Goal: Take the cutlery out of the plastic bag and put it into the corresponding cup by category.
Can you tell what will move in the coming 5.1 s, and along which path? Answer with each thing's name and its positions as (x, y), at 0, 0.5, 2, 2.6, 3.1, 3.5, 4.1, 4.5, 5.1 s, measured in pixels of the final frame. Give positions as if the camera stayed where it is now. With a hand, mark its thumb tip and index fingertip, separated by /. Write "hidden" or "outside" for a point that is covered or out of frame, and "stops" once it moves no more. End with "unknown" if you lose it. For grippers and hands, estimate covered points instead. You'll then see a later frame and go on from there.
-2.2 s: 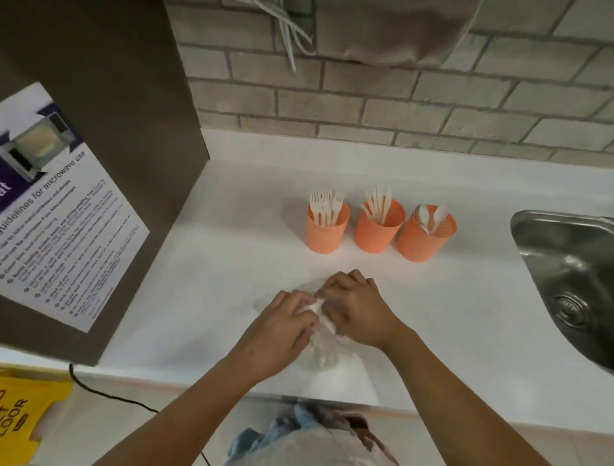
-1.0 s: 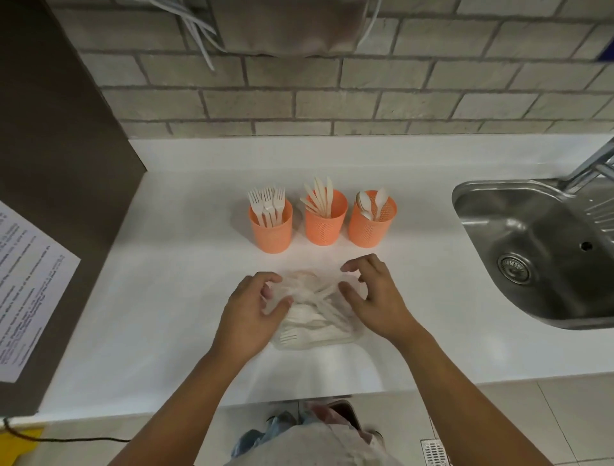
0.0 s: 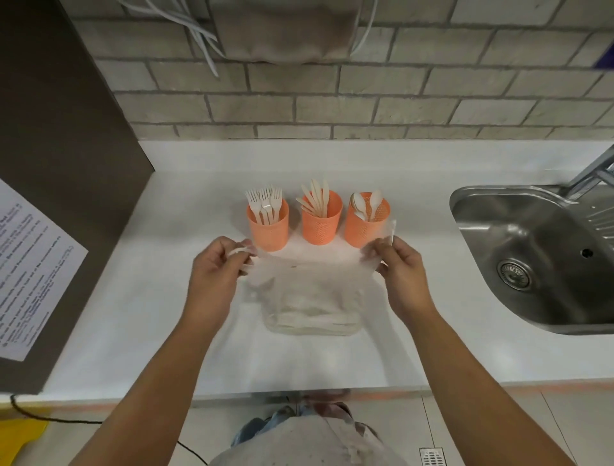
clear plastic bag: (313, 296) (309, 295) (303, 310) (302, 315) (302, 313) (302, 310) (308, 313) stops
bunch of white cutlery, mostly forks: hidden hidden (302, 286) (302, 284) (311, 289) (307, 258) (309, 258) (317, 250) (330, 231)
left hand: (246, 254)/(245, 264) (262, 232)/(260, 257) (260, 258)/(262, 282) (264, 258)/(263, 282) (260, 248)/(261, 272) (257, 238)/(259, 264) (267, 235)/(271, 249) (322, 220)/(332, 229) (335, 204)/(327, 205)
right hand: (378, 244)/(367, 252) (323, 229)/(305, 221) (310, 300)/(321, 277) (314, 304)/(319, 290) (312, 295)/(314, 289) (311, 272)/(309, 253) (306, 275)/(308, 262) (300, 265)/(302, 254) (322, 259)/(322, 251)

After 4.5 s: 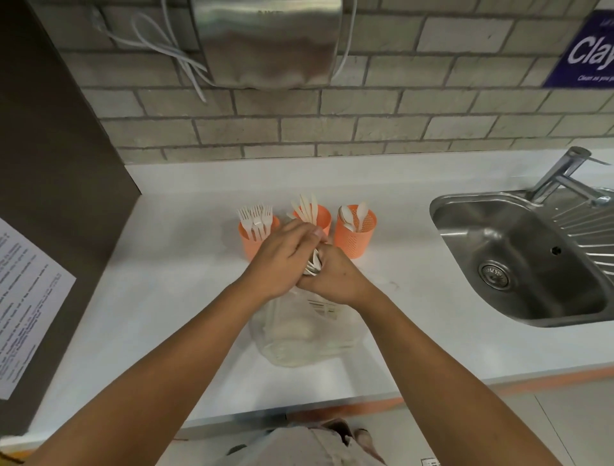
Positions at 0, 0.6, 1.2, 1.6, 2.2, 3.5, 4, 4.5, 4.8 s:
bunch of white cutlery, mostly forks: (313, 261) (325, 242) (320, 201) (301, 202) (277, 219) (244, 214) (235, 214) (231, 213) (236, 210)
small bunch of white forks: hidden hidden hidden hidden hidden (260, 228) (261, 222) (260, 219) (264, 211)
left hand: (317, 232)/(326, 240) (328, 216)/(320, 217) (345, 202)/(344, 210) (313, 192)/(321, 214) (289, 206)/(296, 217) (250, 203)/(268, 220) (254, 208)/(257, 207) (251, 203)/(251, 202) (254, 200)/(259, 203)
right hand: (297, 276)/(298, 266) (318, 269)/(317, 262) (319, 239)/(318, 229) (325, 245)/(321, 244) (311, 171)/(317, 185) (263, 194)/(268, 203) (260, 194)/(263, 200) (265, 196)/(271, 210) (268, 193)/(269, 198)

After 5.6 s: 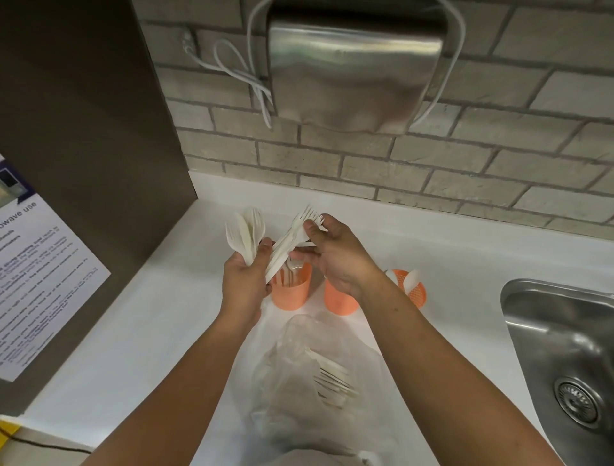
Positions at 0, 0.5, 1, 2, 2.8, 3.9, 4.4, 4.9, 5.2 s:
bunch of white cutlery, mostly forks: (248, 245) (239, 240) (230, 246) (269, 258) (280, 258) (289, 269) (323, 266) (342, 273) (348, 278)
small bunch of white forks: (290, 245) (289, 246) (305, 243) hidden hidden hidden hidden hidden hidden
white plastic spoons: hidden hidden hidden hidden (299, 256) (331, 247) (419, 260) (417, 285) hidden
white plastic fork: hidden hidden hidden hidden hidden (306, 277) (340, 272) (358, 280) (364, 285)
white plastic fork: hidden hidden hidden hidden (270, 258) (276, 266) (311, 264) (330, 272) (336, 277)
left hand: (267, 240)/(274, 248) (255, 239)/(259, 258) (243, 244)/(249, 265) (267, 255)/(293, 267) (283, 253)/(297, 269) (295, 265)/(294, 289) (330, 262)/(339, 272) (349, 270)/(357, 275) (356, 276)/(361, 280)
right hand: (304, 225)/(298, 232) (307, 225)/(297, 232) (320, 215)/(320, 226) (289, 232)/(283, 235) (312, 239)/(300, 231) (333, 236)/(330, 238) (450, 238)/(440, 240) (437, 264)/(432, 252) (416, 277)/(418, 261)

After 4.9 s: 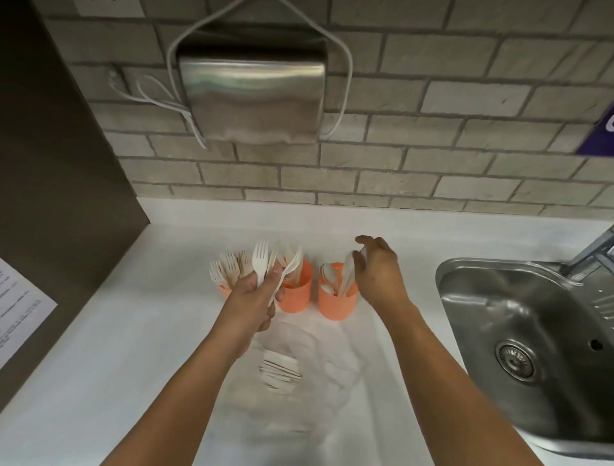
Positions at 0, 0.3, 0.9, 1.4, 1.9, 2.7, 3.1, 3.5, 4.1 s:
bunch of white cutlery, mostly forks: (272, 268) (277, 272) (273, 279) (227, 279) (192, 281) hidden hidden hidden hidden
white plastic fork: (286, 272) (291, 276) (299, 288) (308, 260) (241, 255) hidden hidden hidden hidden
white plastic fork: (260, 268) (265, 272) (267, 281) (219, 280) (183, 279) (234, 239) (240, 237) (223, 241) (227, 256)
white plastic knife: hidden hidden (280, 276) (234, 276) (195, 286) (213, 269) (221, 282) (227, 274) (294, 251)
left hand: (276, 264)/(287, 268) (282, 268)/(290, 272) (278, 281)/(293, 289) (234, 279)/(252, 284) (185, 286)/(214, 282) (203, 278)/(218, 285) (220, 271)/(228, 272) (228, 256)/(237, 255) (234, 264)/(207, 217)
right hand: (360, 251)/(357, 242) (346, 265)/(349, 251) (313, 271)/(309, 260) (333, 240)/(322, 236) (249, 240)/(238, 230) (251, 222)/(240, 223) (250, 222)/(241, 228) (246, 246)/(245, 249) (303, 240)/(299, 230)

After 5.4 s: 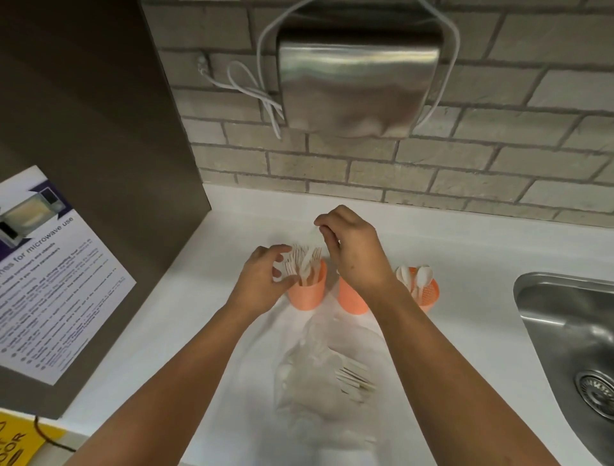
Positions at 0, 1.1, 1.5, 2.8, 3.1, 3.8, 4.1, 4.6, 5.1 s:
clear plastic bag: (331, 384) (339, 390) (326, 386) (325, 396) stops
bunch of white knives, spoons and forks: hidden hidden hidden (322, 355) (327, 359) (332, 356) (339, 351) (353, 340) (351, 299)
left hand: (295, 276)/(290, 248) (342, 334)/(312, 281) (292, 327)/(293, 311) (292, 351)/(305, 325) (321, 329)/(325, 333) (324, 320)/(319, 337) (328, 312)/(333, 304) (347, 304)/(350, 297) (365, 292)/(357, 289)
right hand: (333, 229)/(321, 221) (375, 324)/(353, 335) (346, 374)/(342, 357) (331, 377)/(328, 366) (321, 380)/(318, 364) (320, 379)/(325, 377) (327, 373)/(327, 368) (339, 353)/(350, 356) (338, 332)/(351, 341)

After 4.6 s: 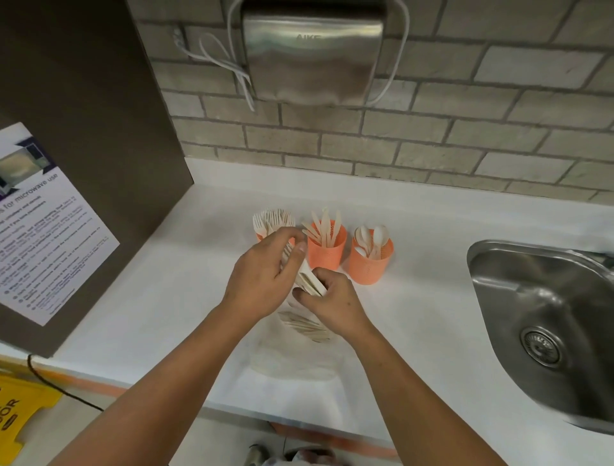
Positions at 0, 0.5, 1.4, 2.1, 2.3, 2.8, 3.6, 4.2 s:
bunch of white knives, spoons and forks: (305, 277) (304, 241) (302, 228) (245, 225) (253, 226) (263, 219) (248, 222) (260, 221)
white plastic fork: hidden hidden (315, 219) (281, 205) (278, 229) hidden hidden hidden
left hand: (297, 242)/(302, 239) (313, 233)/(311, 235) (311, 210)/(321, 217) (245, 204)/(257, 210) (257, 205)/(265, 219) (269, 203)/(278, 213) (251, 205)/(259, 215) (264, 205)/(270, 217)
right hand: (295, 291)/(305, 293) (293, 271)/(302, 276) (312, 182)/(310, 181) (291, 183)/(283, 175) (287, 223)/(275, 219) (296, 184)/(291, 182) (287, 199)/(282, 197) (299, 181)/(291, 176)

